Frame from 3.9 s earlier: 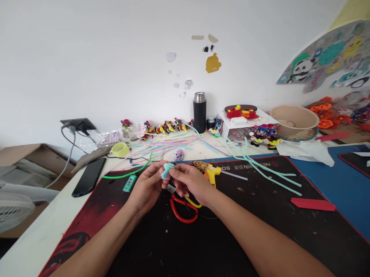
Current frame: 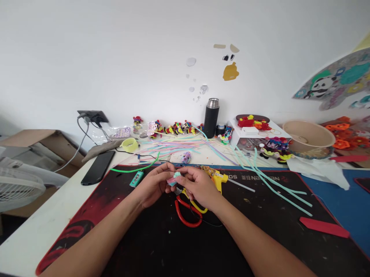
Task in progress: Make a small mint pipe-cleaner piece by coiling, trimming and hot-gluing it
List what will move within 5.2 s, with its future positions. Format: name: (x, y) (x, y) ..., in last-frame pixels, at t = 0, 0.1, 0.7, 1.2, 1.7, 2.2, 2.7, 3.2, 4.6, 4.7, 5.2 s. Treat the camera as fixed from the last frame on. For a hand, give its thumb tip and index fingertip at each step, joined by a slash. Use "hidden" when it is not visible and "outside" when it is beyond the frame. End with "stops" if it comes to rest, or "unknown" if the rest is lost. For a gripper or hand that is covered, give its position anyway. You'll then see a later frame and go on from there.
small mint and pink pipe-cleaner piece: (175, 178) (175, 178) (176, 173) (175, 171) (177, 177) (180, 176) (180, 178) (180, 181) (172, 168) stops
left hand: (178, 174)/(174, 171) (178, 173)/(174, 171) (184, 181)/(179, 169) (180, 175)/(178, 170) (183, 181)/(182, 176) (186, 181)/(182, 170) (186, 184)/(185, 175) (186, 188)/(186, 181) (177, 173)/(174, 166) (176, 172)/(173, 165) (174, 172)/(171, 163)
right hand: (175, 177)/(174, 174) (175, 176)/(174, 174) (179, 170)/(180, 171) (178, 170)/(177, 171) (178, 170)/(180, 174) (181, 166)/(183, 173) (181, 166)/(183, 175) (180, 169)/(182, 178) (197, 157)/(197, 164) (200, 161)/(202, 170) (216, 185)/(228, 197)

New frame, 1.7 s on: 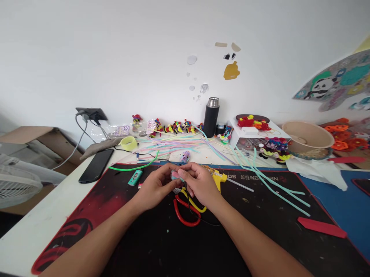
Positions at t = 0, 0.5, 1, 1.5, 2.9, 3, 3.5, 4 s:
small mint and pink pipe-cleaner piece: (176, 176) (179, 175) (179, 177) (179, 180) (171, 167) (170, 166) (169, 165) (166, 164)
left hand: (182, 180)/(181, 175) (185, 180)/(181, 170) (185, 183)/(184, 174) (185, 188)/(184, 180) (176, 172)/(173, 165) (174, 171)/(172, 164) (172, 171)/(170, 162) (170, 169)/(168, 161)
right hand: (177, 169)/(179, 173) (180, 165)/(182, 172) (180, 165)/(182, 174) (179, 168)/(180, 177) (197, 156)/(197, 164) (200, 160)/(201, 169) (215, 185)/(226, 196) (213, 183)/(221, 192)

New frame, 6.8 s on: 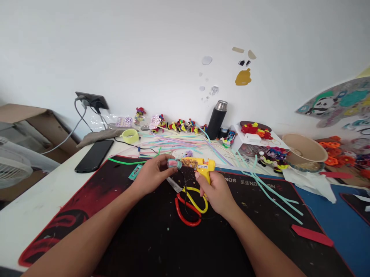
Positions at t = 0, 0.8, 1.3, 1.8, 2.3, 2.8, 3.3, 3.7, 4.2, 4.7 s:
yellow hot glue gun: (203, 168) (204, 168) (204, 168) (205, 168) (204, 168) (205, 168) (205, 168) (213, 163) (214, 178) (215, 184)
right hand: (196, 173)/(201, 190) (195, 173)/(201, 187) (196, 173)/(203, 188) (197, 173)/(203, 187) (196, 173)/(202, 187) (196, 173)/(202, 187) (197, 172)/(202, 186) (204, 165)/(204, 175) (211, 174)/(207, 184) (221, 180)/(226, 194)

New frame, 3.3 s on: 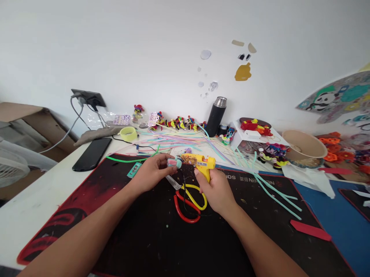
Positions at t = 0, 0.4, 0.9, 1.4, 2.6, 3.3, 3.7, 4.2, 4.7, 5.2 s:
yellow hot glue gun: (204, 165) (212, 160) (213, 175) (215, 180) (218, 178) stops
left hand: (180, 168)/(176, 163) (177, 166)/(175, 160) (175, 164)/(173, 157) (176, 165)/(173, 158) (180, 168)/(176, 161) (181, 169)/(177, 163) (182, 169)/(178, 164) (182, 167)/(177, 165) stops
right hand: (196, 169)/(201, 184) (203, 162)/(203, 172) (210, 171)/(206, 181) (221, 177)/(226, 191) (178, 165)/(179, 165) (178, 168)/(181, 171) (179, 167)/(183, 173) (179, 166)/(184, 172) (180, 168)/(182, 167) (178, 170)/(180, 171)

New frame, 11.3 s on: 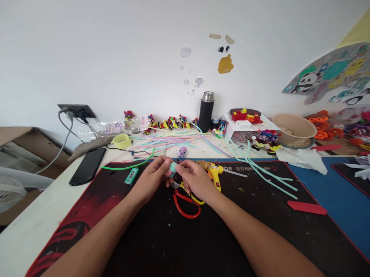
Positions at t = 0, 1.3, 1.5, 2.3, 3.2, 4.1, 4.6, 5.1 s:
left hand: (174, 160)/(174, 165) (179, 169)/(179, 166) (179, 170)/(179, 167) (181, 171)/(179, 170) (179, 168)/(178, 166) (182, 172)/(181, 169) (180, 167)/(178, 164) (175, 164)/(175, 166)
right hand: (173, 163)/(177, 171) (177, 168)/(178, 167) (177, 169)/(179, 167) (177, 172)/(180, 171) (178, 168)/(177, 169) stops

